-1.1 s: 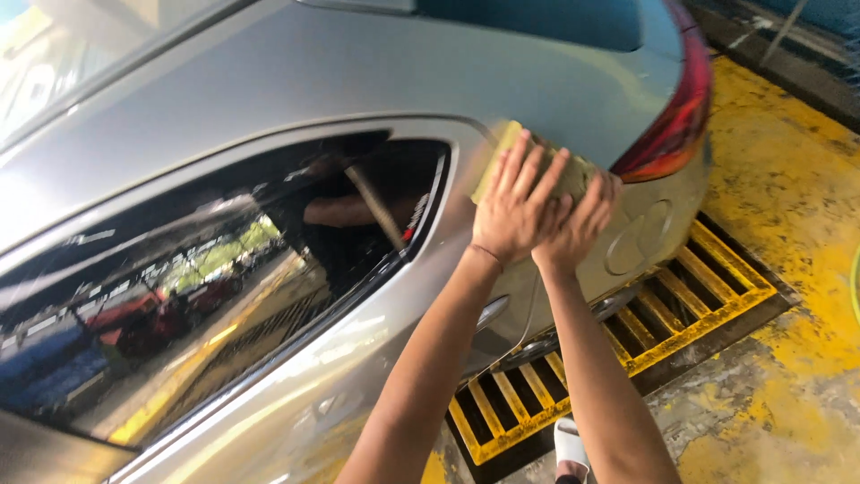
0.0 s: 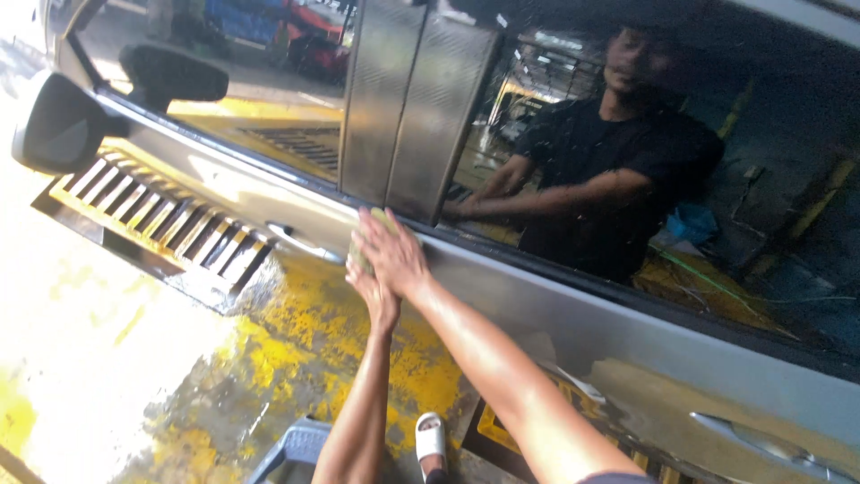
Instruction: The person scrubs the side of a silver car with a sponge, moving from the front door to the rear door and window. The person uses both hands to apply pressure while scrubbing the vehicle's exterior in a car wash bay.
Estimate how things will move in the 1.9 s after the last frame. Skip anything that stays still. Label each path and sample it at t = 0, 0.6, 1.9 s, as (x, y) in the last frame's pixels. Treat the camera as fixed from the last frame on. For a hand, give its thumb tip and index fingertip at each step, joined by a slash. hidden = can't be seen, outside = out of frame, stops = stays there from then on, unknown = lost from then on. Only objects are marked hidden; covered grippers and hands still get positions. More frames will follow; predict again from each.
yellow-green sponge: (374, 242) (537, 264) (606, 275)
left hand: (380, 264)/(354, 253) (528, 294)/(495, 275) (594, 306)/(588, 266)
right hand: (357, 263)/(350, 233) (537, 286)/(526, 256) (613, 292)/(621, 263)

